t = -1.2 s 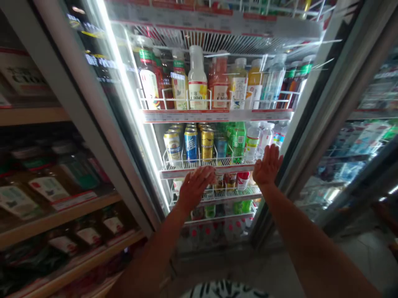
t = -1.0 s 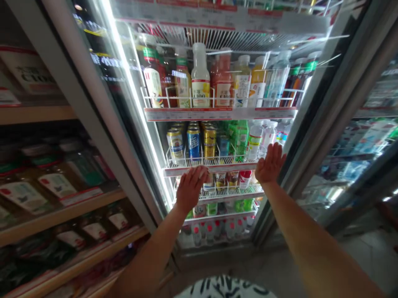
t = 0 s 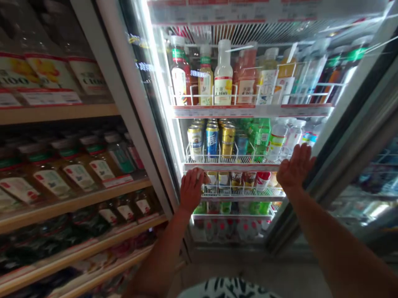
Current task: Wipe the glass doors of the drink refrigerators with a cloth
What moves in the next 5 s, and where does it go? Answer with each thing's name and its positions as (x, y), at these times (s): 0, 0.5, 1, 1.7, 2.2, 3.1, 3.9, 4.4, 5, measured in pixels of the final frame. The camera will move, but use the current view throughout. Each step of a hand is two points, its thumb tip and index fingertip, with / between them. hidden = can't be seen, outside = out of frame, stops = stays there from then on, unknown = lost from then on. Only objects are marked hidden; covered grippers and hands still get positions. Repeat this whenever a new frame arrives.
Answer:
small pale wiping cloth: (199, 177) (210, 174) (226, 169) (252, 176) (267, 169) (257, 167) (265, 132) (271, 125) (312, 58)
left hand: (198, 183)/(203, 170) (206, 181)/(214, 169) (220, 178)/(229, 167) (247, 181)/(258, 173) (259, 179)/(270, 170) (251, 173)/(263, 164) (262, 143)/(266, 119) (211, 56)/(201, 21) (210, 60)/(202, 27)
right hand: (283, 161)/(295, 146) (283, 161)/(296, 146) (283, 161)/(297, 146) (283, 161)/(296, 146) (283, 161)/(296, 146) (282, 159)/(293, 145) (269, 145)/(274, 123) (276, 132)/(265, 122) (307, 50)/(316, 27)

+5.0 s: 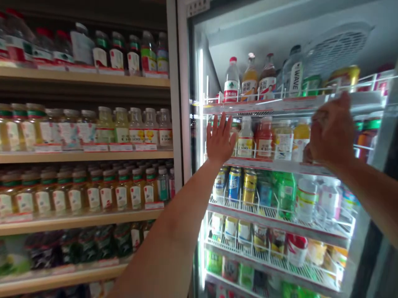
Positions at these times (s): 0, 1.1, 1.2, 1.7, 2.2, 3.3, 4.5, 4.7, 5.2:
small pale wiping cloth: (317, 132) (282, 105) (279, 94) (275, 101) (264, 102) (244, 105) (269, 111) (285, 120) (309, 135)
left hand: (234, 133)/(231, 117) (234, 132)/(230, 116) (234, 132)/(230, 116) (235, 132)/(230, 117) (235, 132)/(227, 116) (228, 133)/(221, 118) stops
right hand: (309, 128)/(315, 114) (265, 113)/(270, 94) (264, 109)/(268, 90) (255, 106)/(260, 87) (241, 106)/(243, 89) (224, 112)/(222, 97) (249, 124)/(248, 107) (275, 119)/(285, 101) (301, 137)/(317, 119)

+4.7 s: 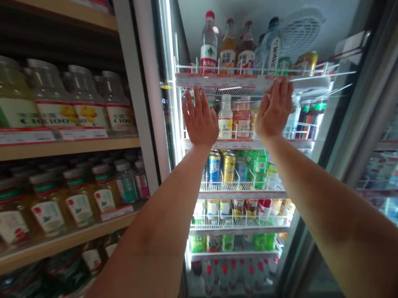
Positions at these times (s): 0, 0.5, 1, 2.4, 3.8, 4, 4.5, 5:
small pale wiping cloth: (270, 98) (287, 114) (301, 132) (244, 116) (241, 90) (238, 92) (294, 95) (305, 107)
right hand: (263, 95)/(270, 77) (282, 115)/(293, 98) (295, 136)/(305, 120) (237, 120)/(240, 98) (221, 103)/(209, 84) (225, 107)/(211, 92) (266, 108)/(263, 89) (292, 112)/(291, 94)

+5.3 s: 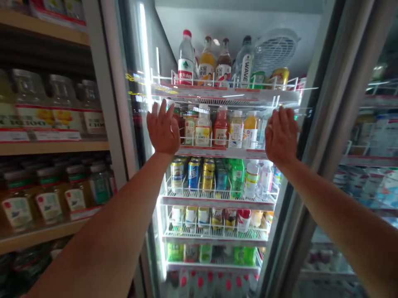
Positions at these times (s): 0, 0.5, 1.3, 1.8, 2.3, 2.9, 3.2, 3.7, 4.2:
small pale wiping cloth: (279, 123) (290, 135) (283, 118) (289, 109) (283, 120) (275, 114) (260, 120) (270, 115) (256, 126)
right hand: (269, 126)/(273, 108) (282, 138)/(287, 120) (266, 127)/(265, 110) (278, 113)/(284, 96) (268, 127)/(270, 110) (257, 121)/(260, 103) (245, 132)/(238, 118) (256, 122)/(258, 105) (243, 125)/(246, 105)

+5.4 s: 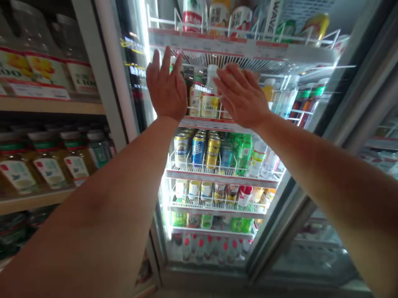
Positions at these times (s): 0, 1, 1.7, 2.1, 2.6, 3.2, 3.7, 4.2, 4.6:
small pale wiping cloth: (239, 84) (236, 93) (198, 81) (199, 96) (209, 114) (201, 114) (227, 126) (254, 152) hidden
left hand: (184, 74)/(182, 55) (180, 75)/(180, 57) (165, 125)/(166, 104) (167, 130)/(165, 107) (167, 131)/(166, 107) (168, 131)/(169, 107) (170, 131)/(166, 110) (210, 151)/(207, 135) (213, 152)/(209, 129)
right hand: (223, 99)/(214, 77) (218, 104)/(211, 80) (184, 100)/(178, 79) (185, 112)/(183, 92) (194, 124)/(193, 106) (187, 120)/(192, 101) (211, 139)/(208, 120) (242, 159)/(238, 143) (259, 176)/(247, 169)

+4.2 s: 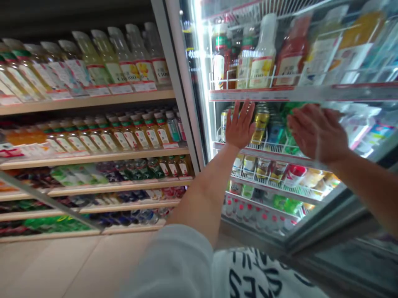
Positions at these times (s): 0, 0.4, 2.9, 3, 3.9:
right hand: (294, 130)/(292, 112) (316, 151)/(299, 141) unknown

